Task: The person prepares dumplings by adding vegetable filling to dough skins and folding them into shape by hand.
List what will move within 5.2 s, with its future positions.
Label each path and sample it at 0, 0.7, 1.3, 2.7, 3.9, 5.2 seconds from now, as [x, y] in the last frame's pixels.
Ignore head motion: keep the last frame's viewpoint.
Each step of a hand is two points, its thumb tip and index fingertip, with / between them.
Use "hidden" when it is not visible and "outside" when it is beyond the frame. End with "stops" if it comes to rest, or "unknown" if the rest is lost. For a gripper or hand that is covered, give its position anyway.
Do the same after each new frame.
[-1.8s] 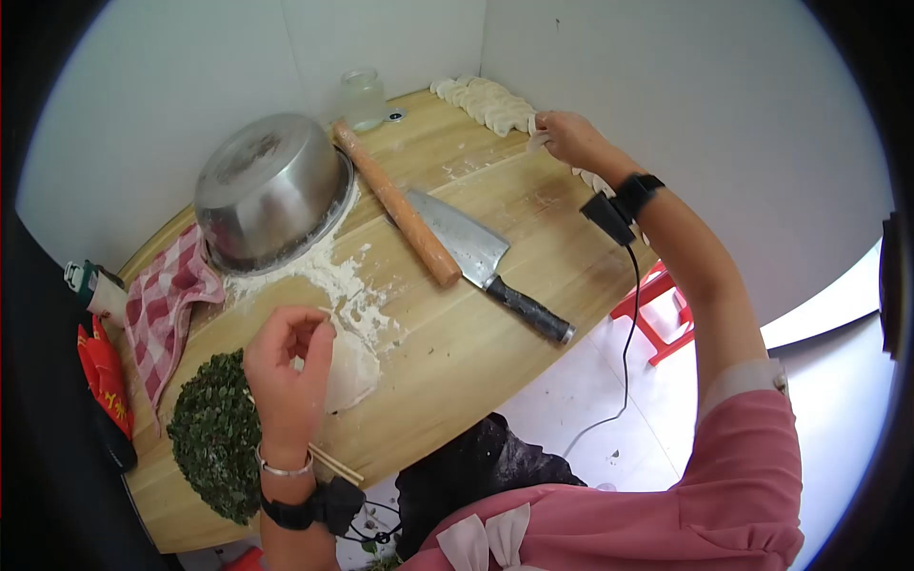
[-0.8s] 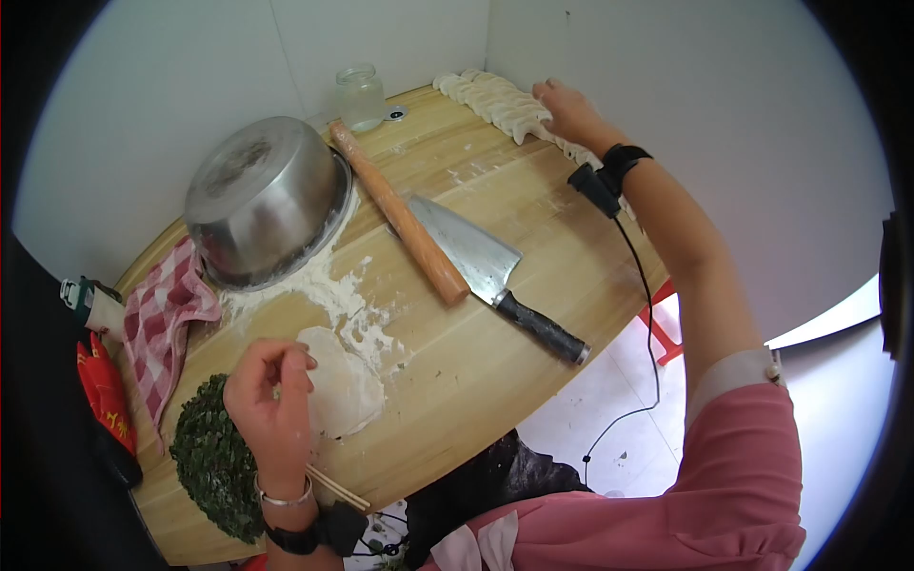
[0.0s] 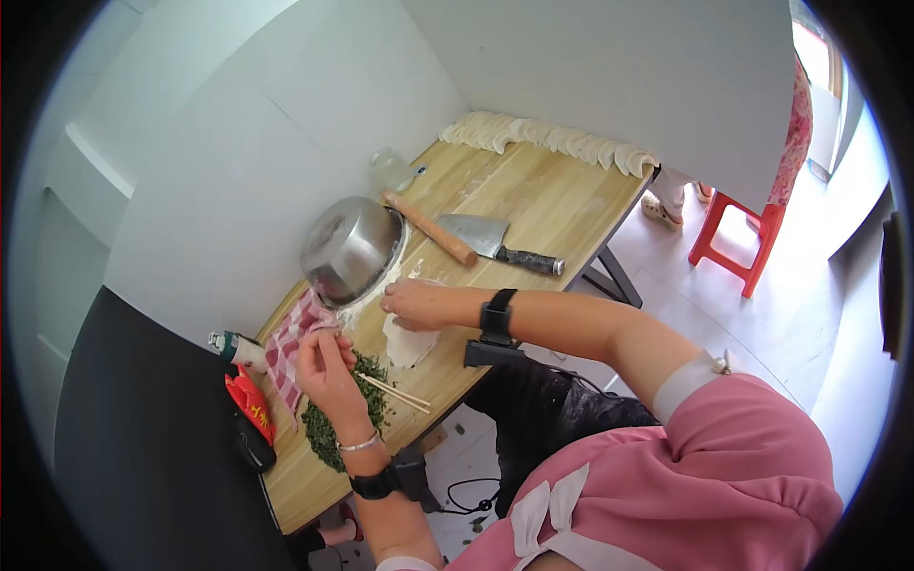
round dough wrapper: [410, 340] [410, 340] [413, 341] [352, 327] [367, 280] [369, 350]
flat dough wrapper: hidden hidden hidden [351, 341] [390, 344] [402, 339]
left hand: [322, 332]/[334, 334] [346, 385]/[354, 388] [390, 344]/[381, 345] [346, 330]/[335, 328] [358, 333]/[346, 330] [333, 346]/[359, 324]
right hand: [397, 323]/[393, 312] [401, 320]/[400, 308] [396, 318]/[396, 310] [365, 332]/[374, 324] [370, 255]/[367, 261] [364, 309]/[369, 307]

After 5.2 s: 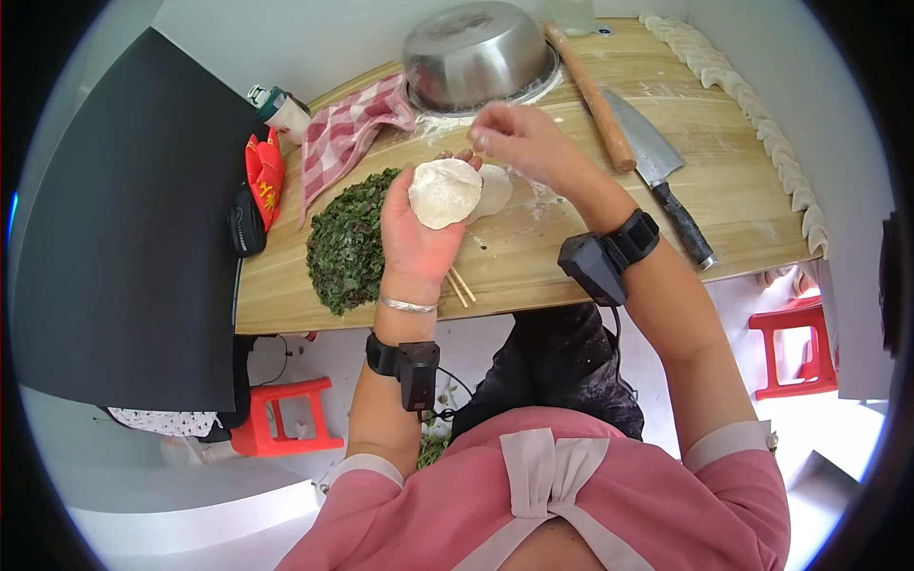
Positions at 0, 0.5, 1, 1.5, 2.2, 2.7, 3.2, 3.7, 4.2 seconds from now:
round dough wrapper: [444, 193] [446, 192] [443, 176] [416, 186] [301, 272] [312, 271] [333, 257] [344, 260] [367, 244]
pair of wooden chopsticks: [451, 274] [451, 274] [451, 274] [451, 274] [402, 269] [407, 161] [423, 175] [423, 161] [407, 166]
left hand: [399, 164]/[450, 152] [406, 168]/[441, 147] [407, 172]/[457, 159] [406, 190]/[416, 158] [273, 283]/[286, 252] [284, 280]/[298, 251] [303, 262]/[319, 235] [313, 264]/[331, 236] [333, 248]/[354, 219]
right hand: [470, 139]/[475, 139] [460, 175]/[468, 175] [456, 183]/[464, 172] [466, 150]/[478, 148] [432, 270]/[421, 264] [414, 133]/[410, 143] [430, 150]/[421, 169] [431, 137]/[420, 156] [422, 129]/[409, 151]

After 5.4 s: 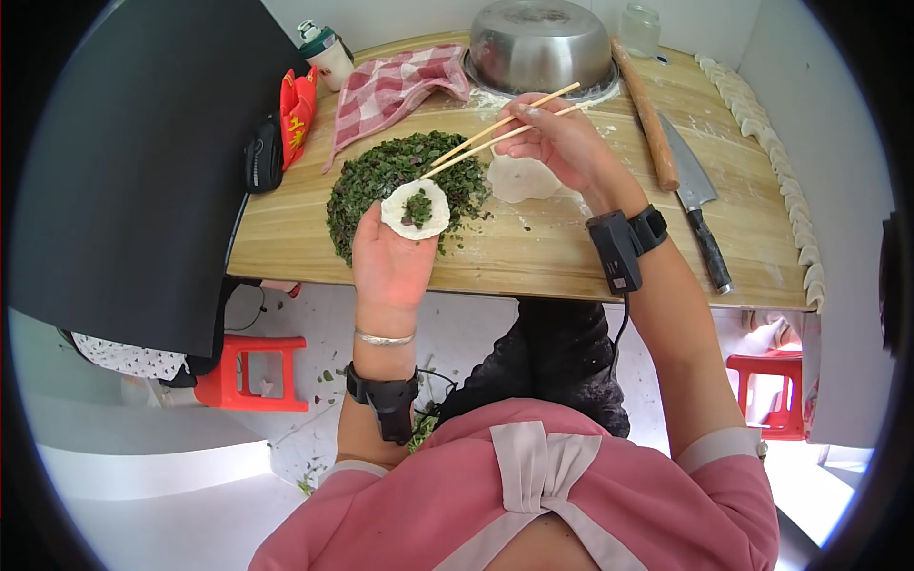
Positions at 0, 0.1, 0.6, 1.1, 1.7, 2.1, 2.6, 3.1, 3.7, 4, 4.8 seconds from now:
round dough wrapper: [416, 210] [419, 207] [389, 204] [415, 207] [402, 199] [401, 176] [545, 105] [563, 112] [550, 106] [546, 108] [547, 116]
pair of wooden chopsticks: [501, 133] [494, 143] [514, 143] [507, 129] [499, 185] [468, 193] stops
left hand: [378, 202]/[405, 182] [381, 199]/[410, 178] [351, 201]/[376, 175] [374, 199]/[404, 177] [386, 191]/[397, 176] [366, 166]/[389, 147] [509, 87]/[546, 84] [571, 116]/[575, 100] [540, 99]/[551, 90] [540, 100]/[549, 90] [557, 118]/[549, 99]
right hand: [517, 105]/[502, 115] [508, 115]/[492, 124] [515, 124]/[504, 134] [520, 100]/[504, 111] [481, 169]/[472, 157] [475, 179]/[465, 163] [569, 117]/[579, 113] [593, 115]/[605, 116] [577, 131]/[587, 125] [580, 130]/[591, 130] [578, 132]/[593, 134]

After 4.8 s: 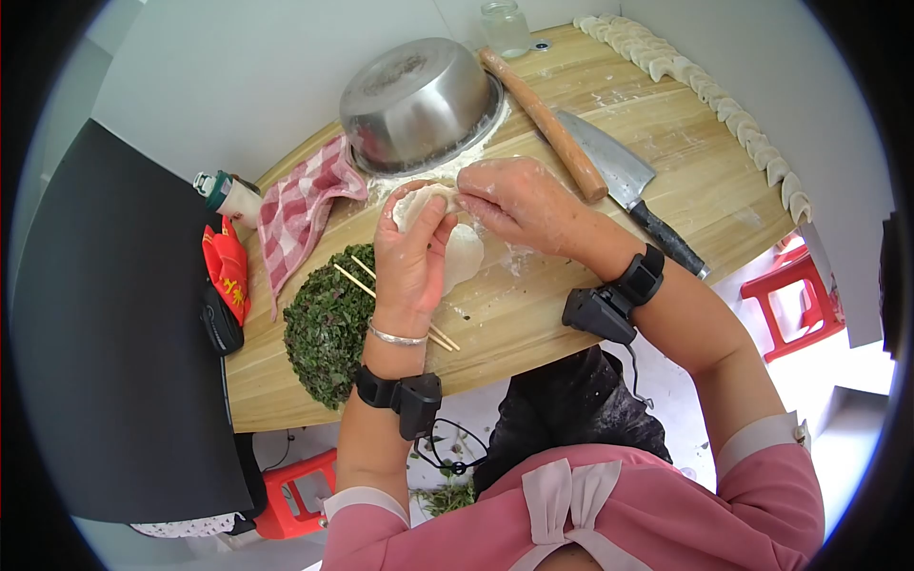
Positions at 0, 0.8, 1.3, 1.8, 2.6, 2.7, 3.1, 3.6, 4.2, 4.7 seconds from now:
round dough wrapper: [426, 204] [428, 207] [432, 214] [439, 217] [458, 221] [458, 218] [461, 218] [466, 226] [460, 236] [468, 237]
left hand: [437, 202]/[422, 181] [439, 201]/[430, 183] [447, 205]/[445, 190] [449, 208]/[450, 190] [450, 210]/[457, 194] [445, 209]/[457, 194] [449, 203]/[467, 188] [457, 201]/[472, 196] [448, 199]/[461, 206] [468, 213]/[470, 206]

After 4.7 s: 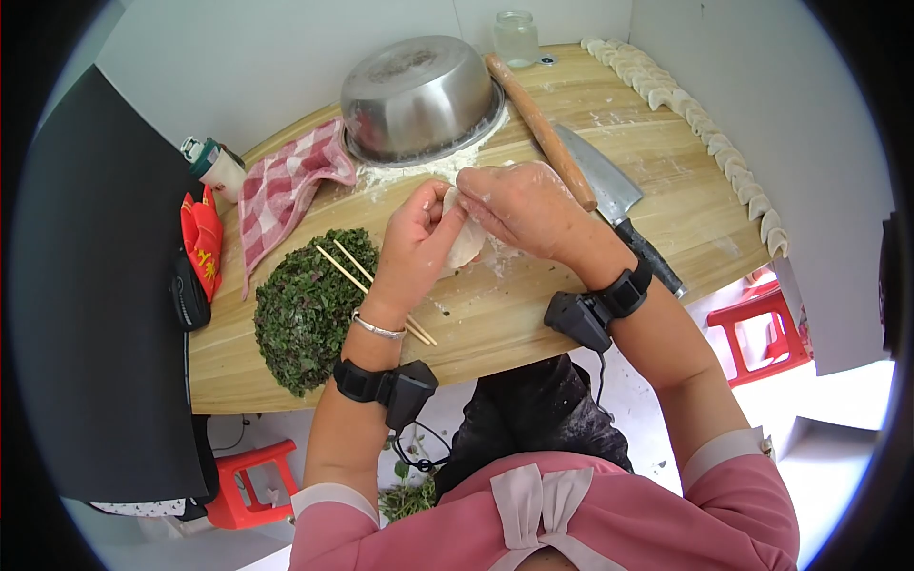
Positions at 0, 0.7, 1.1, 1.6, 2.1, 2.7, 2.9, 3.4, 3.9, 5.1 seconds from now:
round dough wrapper: [463, 231] [469, 239] [456, 226] [457, 225] [438, 216] [430, 211] [431, 213] [435, 221] [428, 218] [406, 217]
left hand: [466, 208]/[468, 202] [472, 214]/[482, 210] [446, 193]/[465, 199] [439, 193]/[464, 198] [417, 189]/[437, 191] [403, 190]/[425, 188] [405, 189]/[429, 187] [412, 187]/[435, 188] [405, 185]/[424, 180] [383, 181]/[401, 181]
right hand: [468, 203]/[481, 197] [467, 201]/[480, 201] [491, 145]/[491, 149] [526, 156]/[543, 151] [527, 18]/[518, 9] [516, 1]/outside [485, 122]/[475, 113] [460, 197]/[442, 176] [453, 215]/[443, 188] [458, 242]/[422, 205]

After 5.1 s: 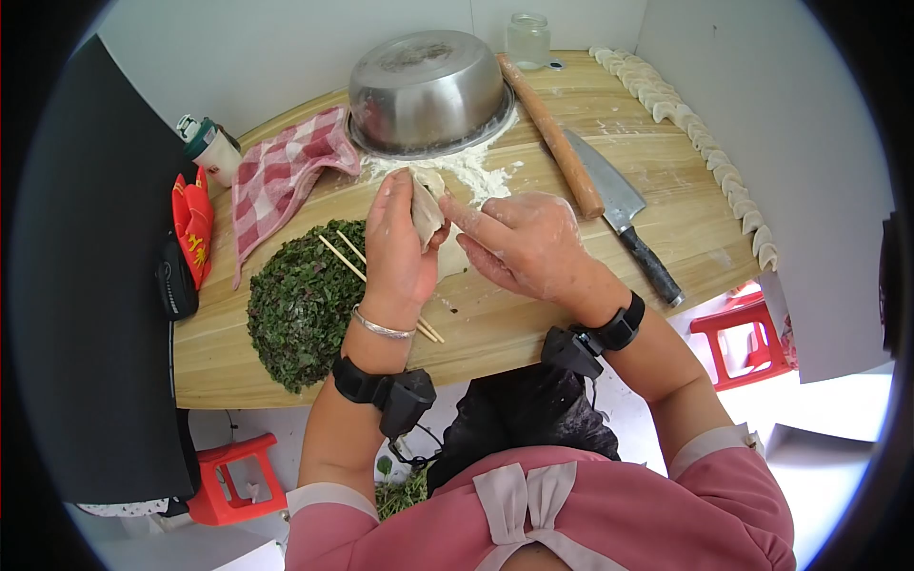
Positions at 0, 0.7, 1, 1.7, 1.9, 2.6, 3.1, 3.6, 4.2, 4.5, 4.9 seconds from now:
round dough wrapper: [426, 211] [480, 237] [485, 243] [489, 240] [490, 232] [484, 215] [467, 202] [467, 200] [466, 201] [473, 211] [469, 204]
left hand: [402, 172]/[421, 174] [477, 196]/[488, 197] [477, 199]/[496, 208] [481, 195]/[502, 205] [482, 200]/[507, 207] [485, 200]/[501, 197] [479, 197]/[478, 191] [473, 196]/[476, 189] [466, 195]/[472, 187] [473, 199]/[481, 198] [483, 205]/[484, 183]
right hand: [476, 239]/[447, 200] [488, 195]/[485, 176] [490, 200]/[495, 177] [490, 194]/[493, 176] [501, 180]/[504, 168] [495, 191]/[498, 178] [497, 192]/[504, 172] [500, 190]/[505, 168] [497, 196]/[505, 176] [503, 188]/[508, 170] [506, 187]/[518, 164]

